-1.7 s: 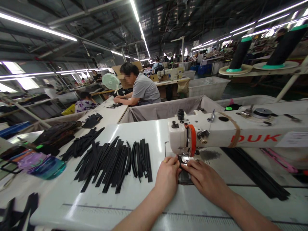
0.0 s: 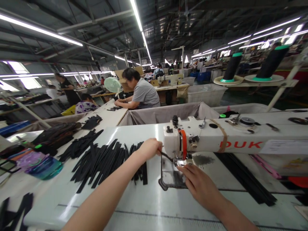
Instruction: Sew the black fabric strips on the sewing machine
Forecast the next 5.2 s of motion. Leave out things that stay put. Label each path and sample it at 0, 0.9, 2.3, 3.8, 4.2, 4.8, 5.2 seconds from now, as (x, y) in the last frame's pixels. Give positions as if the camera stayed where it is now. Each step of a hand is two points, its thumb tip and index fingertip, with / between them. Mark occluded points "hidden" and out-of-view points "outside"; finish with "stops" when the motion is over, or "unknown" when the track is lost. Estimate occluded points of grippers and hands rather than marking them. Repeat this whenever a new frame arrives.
black fabric strip: (167, 157) (180, 192) (178, 186) (178, 172) (178, 172) (177, 170) (172, 162)
left hand: (158, 153)/(161, 151) (174, 173)/(178, 169) (175, 167)/(180, 168) (175, 169)/(179, 165) (175, 170)/(178, 167) (175, 169)/(179, 169) (169, 156)/(174, 155)
right hand: (189, 176)/(177, 169) (181, 181)/(177, 181) (183, 183)/(175, 175) (184, 175)/(175, 168) (184, 175)/(176, 169) (184, 175)/(176, 170) (186, 175)/(179, 171)

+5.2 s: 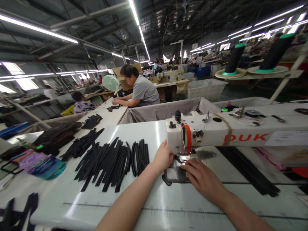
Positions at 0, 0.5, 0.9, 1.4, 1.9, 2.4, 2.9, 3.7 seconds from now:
black fabric strip: (175, 158) (144, 148) (147, 158) stops
black fabric strip: hidden hidden (192, 184) (184, 196) (184, 196) (184, 193) (185, 191) (180, 172)
left hand: (172, 152)/(177, 151) (155, 165)/(160, 164) (196, 184)/(195, 174) (173, 168)/(176, 165) (177, 167)/(182, 165) (178, 166)/(182, 166) stops
right hand: (190, 170)/(182, 167) (229, 158)/(229, 161) (202, 197)/(199, 191) (192, 185)/(177, 180) (192, 187)/(179, 178) (193, 186)/(178, 177) (192, 183)/(178, 175) (191, 181)/(182, 181)

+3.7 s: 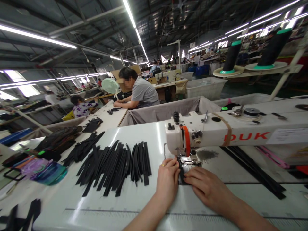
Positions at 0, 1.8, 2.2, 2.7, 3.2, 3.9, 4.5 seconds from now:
black fabric strip: (181, 173) (174, 156) (179, 185) (184, 184) (184, 185) (183, 174) (181, 170)
left hand: (178, 169)/(184, 168) (163, 153)/(166, 151) (176, 172)/(176, 167) (178, 171)/(182, 171) (179, 170)/(182, 173) (178, 167)/(183, 169) (178, 168)/(183, 169)
right hand: (193, 182)/(183, 182) (193, 174)/(183, 170) (190, 179)/(182, 175) (188, 183)/(182, 179) (191, 207)/(181, 183) (190, 189)/(187, 188) (188, 177)/(181, 170)

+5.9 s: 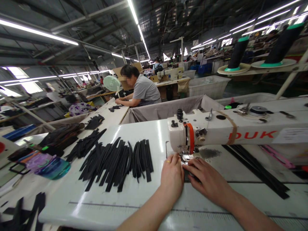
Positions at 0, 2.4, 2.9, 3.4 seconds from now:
black fabric strip: (184, 167) hidden hidden (163, 183)

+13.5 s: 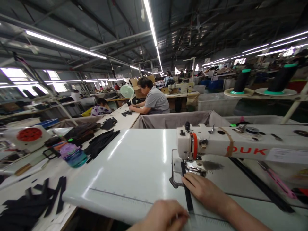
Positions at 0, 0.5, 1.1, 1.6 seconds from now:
left hand: (180, 201)/(184, 201) (182, 177)/(183, 173) (183, 171)/(186, 172) (185, 174)/(186, 171)

